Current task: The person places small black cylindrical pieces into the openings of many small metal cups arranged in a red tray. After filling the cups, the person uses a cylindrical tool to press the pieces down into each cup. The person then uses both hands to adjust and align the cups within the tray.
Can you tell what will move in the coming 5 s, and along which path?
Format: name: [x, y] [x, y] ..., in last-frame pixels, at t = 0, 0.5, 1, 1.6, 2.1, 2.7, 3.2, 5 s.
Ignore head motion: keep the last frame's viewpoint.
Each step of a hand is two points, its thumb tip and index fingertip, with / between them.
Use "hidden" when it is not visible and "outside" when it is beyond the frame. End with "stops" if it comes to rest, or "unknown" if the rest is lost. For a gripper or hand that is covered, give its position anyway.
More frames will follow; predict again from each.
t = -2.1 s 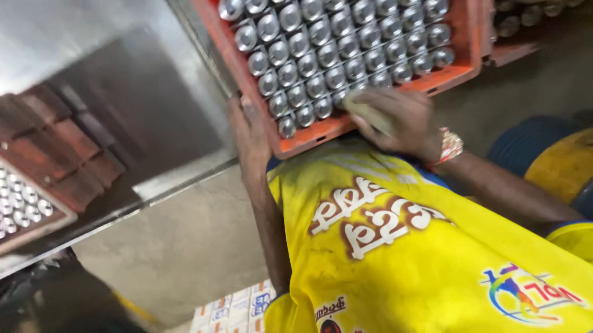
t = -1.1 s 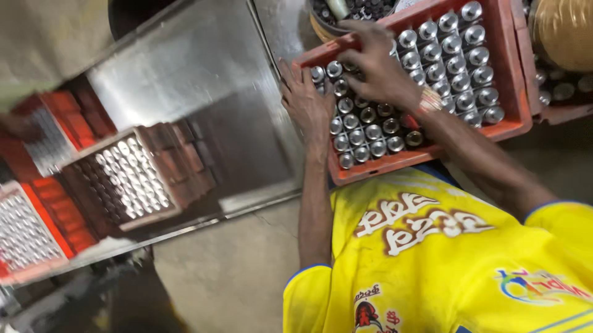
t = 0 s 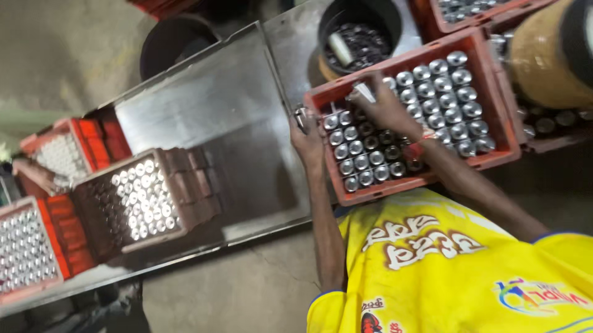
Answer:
small metal cup: [302, 118] [326, 108] hidden hidden [326, 103] stops
small metal cup: [364, 93] [373, 92] hidden hidden hidden hidden hidden [380, 82]
small metal cup: [331, 121] [331, 121] [345, 99] stops
small metal cup: [346, 117] [346, 117] [388, 83] [373, 83] stops
left hand: [309, 104]/[303, 96] [333, 102]/[329, 90] [347, 103]/[346, 77] [359, 91]/[357, 80] [398, 88]/[412, 64] [400, 82]/[399, 63] [432, 69]/[443, 52] [339, 128]/[322, 112]
right hand: [344, 86]/[349, 69] [349, 84]/[355, 63] [373, 77]/[387, 55] [375, 65]/[390, 44] [395, 70]/[421, 39] [407, 64]/[417, 37] [429, 43]/[462, 23] [386, 75]/[396, 54]

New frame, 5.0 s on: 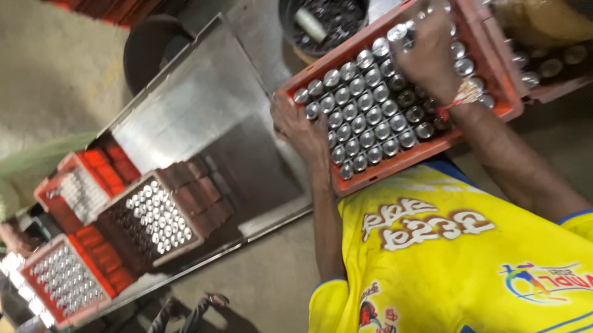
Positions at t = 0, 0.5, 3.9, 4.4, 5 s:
left hand: [323, 113]/[301, 101] [300, 115]/[278, 99] unknown
right hand: [356, 53]/[362, 27] [316, 101]/[313, 80] unknown

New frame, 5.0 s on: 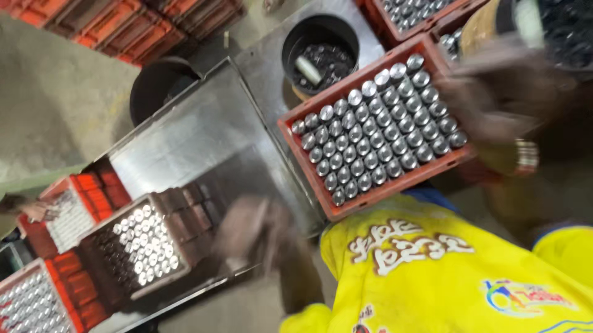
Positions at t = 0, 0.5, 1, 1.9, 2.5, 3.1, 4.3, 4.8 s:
left hand: [288, 192]/[272, 181] [363, 120]/[366, 99] [355, 119]/[347, 97] [401, 88]/[408, 72] [407, 97]/[400, 74] [398, 96]/[409, 74] [325, 165]/[304, 154] [312, 183]/[298, 175]
right hand: [426, 82]/[428, 80] [369, 112]/[377, 86] [408, 87]/[404, 72] [408, 89]/[417, 64] [411, 95]/[412, 72] [406, 96]/[419, 77] [415, 95]/[413, 84] [350, 126]/[352, 122]

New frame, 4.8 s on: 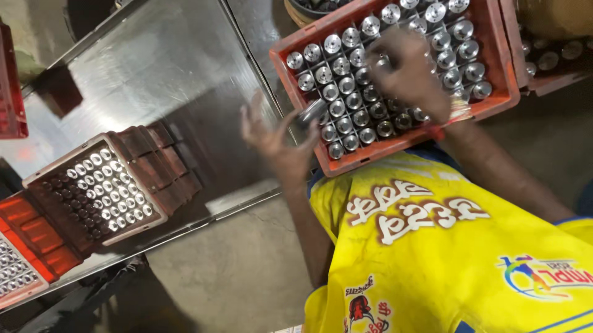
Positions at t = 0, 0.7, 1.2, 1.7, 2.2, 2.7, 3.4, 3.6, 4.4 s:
small metal cup: [311, 113] [319, 95] hidden hidden hidden hidden hidden hidden hidden
left hand: [313, 130]/[297, 118] [318, 107]/[316, 88] [316, 109]/[313, 87] [322, 102]/[318, 88] [330, 108]/[334, 89] [349, 84]/[348, 75] [361, 90]/[353, 79] [373, 88]/[372, 69] [376, 78]/[371, 52]
right hand: [366, 58]/[370, 52] [358, 83]/[351, 71] [332, 106]/[326, 84] [338, 108]/[328, 83] [353, 78]/[366, 62] [362, 93]/[372, 62] [374, 94]/[372, 71] [406, 63]/[420, 46] [480, 41]/[475, 31]

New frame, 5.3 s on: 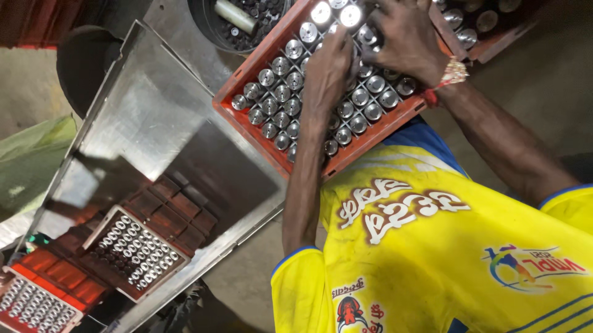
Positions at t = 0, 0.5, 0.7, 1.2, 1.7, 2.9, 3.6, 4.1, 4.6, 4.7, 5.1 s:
small metal cup: hidden [386, 36] [368, 30] hidden hidden hidden hidden hidden hidden hidden hidden
small metal cup: hidden hidden hidden [322, 76] [345, 55] hidden hidden hidden hidden hidden hidden
small metal cup: hidden hidden hidden hidden hidden hidden hidden hidden [366, 93] [368, 91] [321, 112]
left hand: [354, 55]/[351, 37] [355, 61]/[357, 20] [356, 43]/[353, 23] [343, 59]/[322, 32] [355, 52]/[343, 27] [295, 147]/[270, 140] [286, 155]/[269, 143] [303, 136]/[299, 119] [285, 156]/[269, 138] [284, 149]/[268, 131] [301, 147]/[283, 134]
right hand: [356, 50]/[364, 13] [367, 50]/[386, 27] [373, 44]/[372, 19] [377, 44]/[376, 14] unknown

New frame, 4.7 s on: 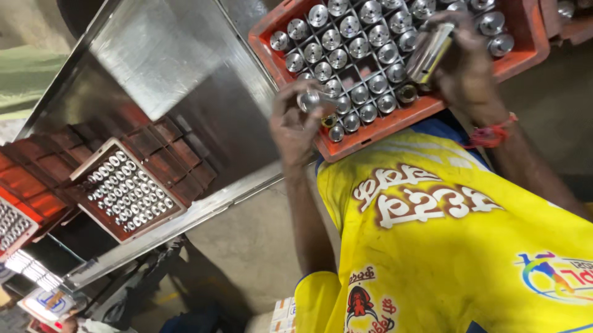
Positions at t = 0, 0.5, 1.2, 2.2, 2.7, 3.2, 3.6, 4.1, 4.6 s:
small metal cup: [430, 54] [372, 68] hidden hidden hidden hidden hidden hidden hidden
small metal cup: hidden hidden hidden hidden hidden [565, 2] [467, 17] hidden hidden
small metal cup: hidden hidden hidden hidden hidden hidden hidden [426, 23] [434, 45]
left hand: [329, 100]/[316, 75] [341, 104]/[326, 85] [380, 77]/[391, 48] [381, 73]/[389, 46] [394, 66]/[388, 35] [406, 54]/[404, 34] [432, 40]/[442, 8] [447, 13]/outside [427, 65]/[423, 35]
right hand: [409, 66]/[417, 39] [372, 80]/[373, 60] [417, 53]/[430, 25] [407, 68]/[412, 40] [453, 34]/[468, 7] [549, 10]/outside [463, 26]/[467, 13] [532, 17]/outside [480, 23]/[490, 4]

